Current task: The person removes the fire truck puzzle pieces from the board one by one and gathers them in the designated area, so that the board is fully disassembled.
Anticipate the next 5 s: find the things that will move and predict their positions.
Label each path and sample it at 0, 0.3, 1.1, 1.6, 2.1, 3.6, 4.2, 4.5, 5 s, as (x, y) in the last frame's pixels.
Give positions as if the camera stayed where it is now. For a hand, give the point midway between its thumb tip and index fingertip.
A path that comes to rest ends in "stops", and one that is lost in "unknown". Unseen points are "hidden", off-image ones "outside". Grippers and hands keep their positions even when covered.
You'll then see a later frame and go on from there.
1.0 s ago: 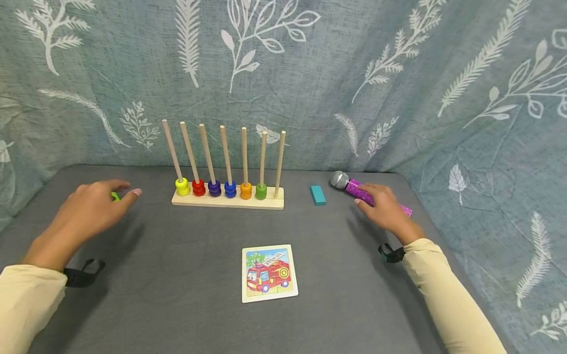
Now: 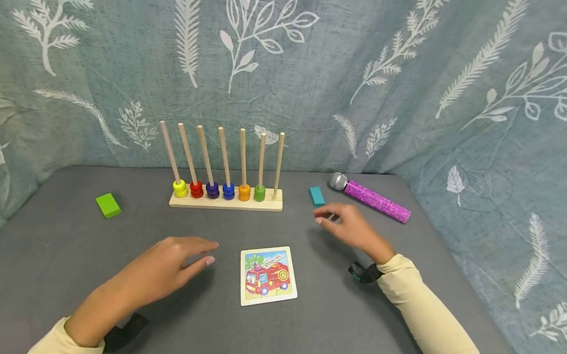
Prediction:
left hand: (209, 250) (219, 269) (246, 293) stops
right hand: (303, 216) (291, 222) (263, 243) (255, 245) (252, 247) (243, 251) (241, 250) (242, 251) (248, 245)

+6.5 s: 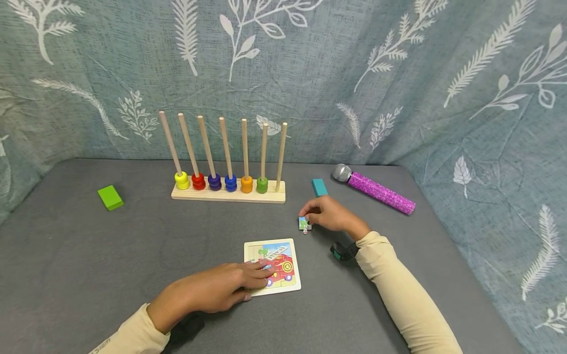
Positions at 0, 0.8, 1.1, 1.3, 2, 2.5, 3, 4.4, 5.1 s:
right hand: (293, 216) (293, 216) (291, 214) (287, 215) (267, 236) (257, 246) (253, 245) (246, 248) (255, 243)

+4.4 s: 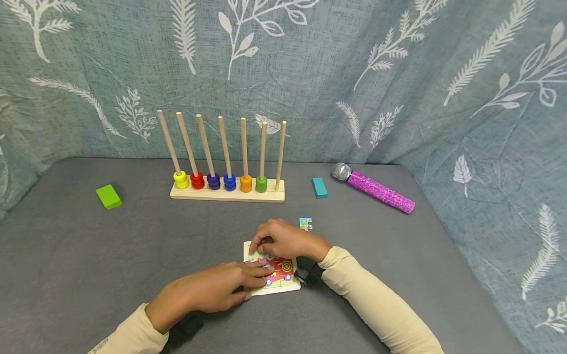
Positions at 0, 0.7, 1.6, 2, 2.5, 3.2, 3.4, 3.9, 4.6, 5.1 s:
edge puzzle piece with sky and green tab: (264, 253) (265, 247) (267, 246) (271, 245) (277, 237) (292, 223) (300, 219) (317, 218) (322, 222) (323, 222)
right hand: (246, 248) (254, 243) (258, 245) (263, 243) (265, 234) (279, 216) (287, 213) (305, 212) stops

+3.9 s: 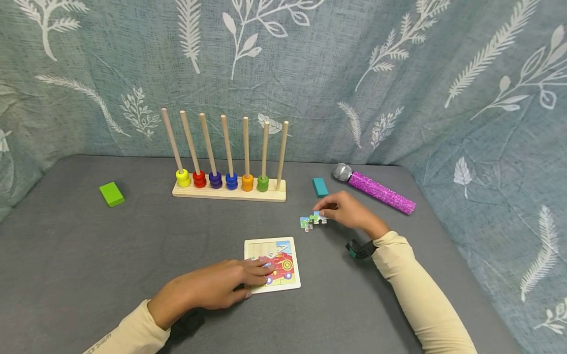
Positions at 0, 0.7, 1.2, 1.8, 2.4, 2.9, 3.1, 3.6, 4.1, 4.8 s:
right hand: (306, 211) (309, 215) (308, 211) (293, 222) (274, 241) (267, 246) stops

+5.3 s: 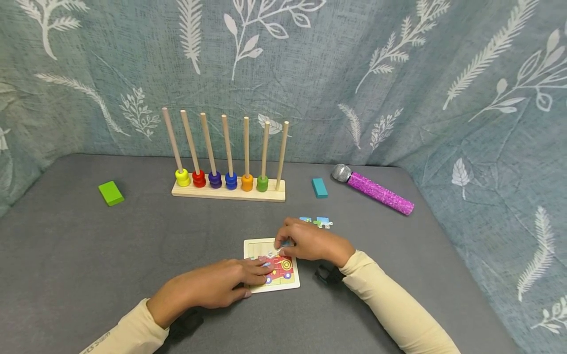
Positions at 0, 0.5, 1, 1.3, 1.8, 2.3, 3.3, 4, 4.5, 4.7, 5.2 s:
corner puzzle piece with ladder and red tab: (285, 246) (285, 245) (283, 243) (282, 242) (297, 235) (315, 229) (340, 222) stops
left hand: (250, 282) (250, 282) (251, 281) (249, 282) (250, 282) (250, 282) (249, 281) (252, 282) (241, 258) stops
right hand: (269, 249) (269, 249) (270, 243) (269, 238) (282, 229) (301, 220) (326, 214) (327, 214) (310, 219) (297, 227) (272, 246)

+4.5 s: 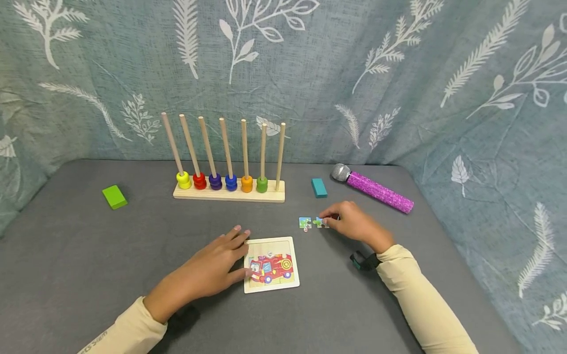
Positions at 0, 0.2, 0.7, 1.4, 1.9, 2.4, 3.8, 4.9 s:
right hand: (309, 219) (297, 227) (271, 246) (254, 254) (254, 256) (251, 257) (248, 256) (246, 258)

